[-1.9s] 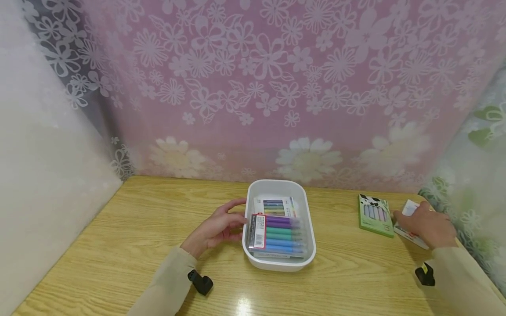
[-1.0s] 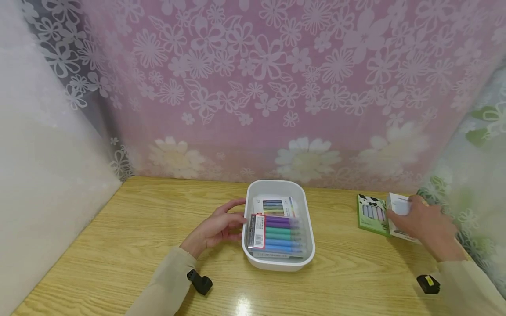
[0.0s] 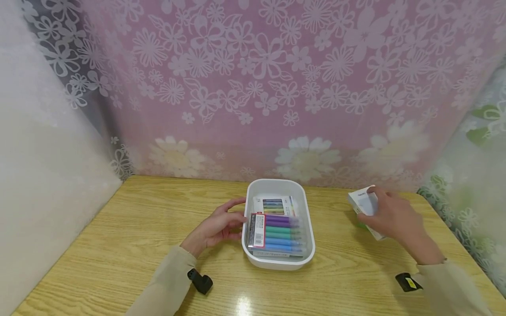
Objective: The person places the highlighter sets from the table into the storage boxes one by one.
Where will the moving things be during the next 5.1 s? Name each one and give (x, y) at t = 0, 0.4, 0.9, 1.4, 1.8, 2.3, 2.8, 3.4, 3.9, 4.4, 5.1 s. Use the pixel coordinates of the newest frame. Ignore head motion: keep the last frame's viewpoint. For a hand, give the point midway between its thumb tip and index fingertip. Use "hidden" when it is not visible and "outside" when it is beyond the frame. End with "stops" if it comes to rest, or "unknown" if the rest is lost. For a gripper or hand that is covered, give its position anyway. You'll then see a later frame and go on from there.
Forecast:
white highlighter box: (371, 212) (356, 207) (341, 198) (322, 190) (312, 186) (296, 184) (286, 184) (276, 193) (274, 198) (273, 201) (277, 202)
right hand: (367, 203) (352, 200) (340, 195) (322, 190) (313, 188) (297, 185) (287, 187) (277, 194) (275, 201) (274, 204) (293, 191)

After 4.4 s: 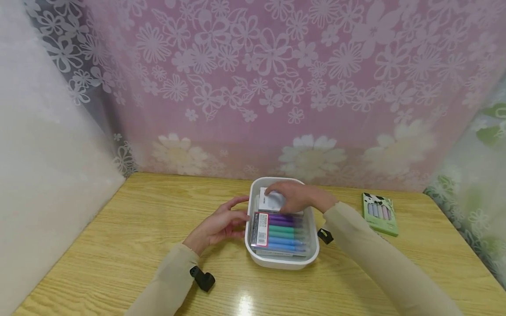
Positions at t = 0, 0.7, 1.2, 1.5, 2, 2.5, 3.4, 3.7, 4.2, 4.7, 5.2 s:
green cow-print highlighter box: (380, 214) (380, 214) (380, 214) (380, 214) (379, 217) (376, 212) (367, 208) (354, 203) (336, 198) (321, 199) (301, 197)
right hand: (278, 203) (297, 191) (340, 193) (355, 198) (377, 205) (377, 210) (370, 207) (359, 205) (345, 201) (333, 198) (314, 195)

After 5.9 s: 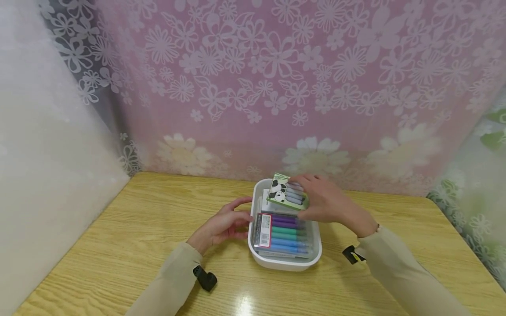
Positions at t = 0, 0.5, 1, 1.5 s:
green cow-print highlighter box: (288, 192) (281, 199) (279, 203) (279, 203)
right hand: (299, 196) (292, 203) (289, 209) (289, 208)

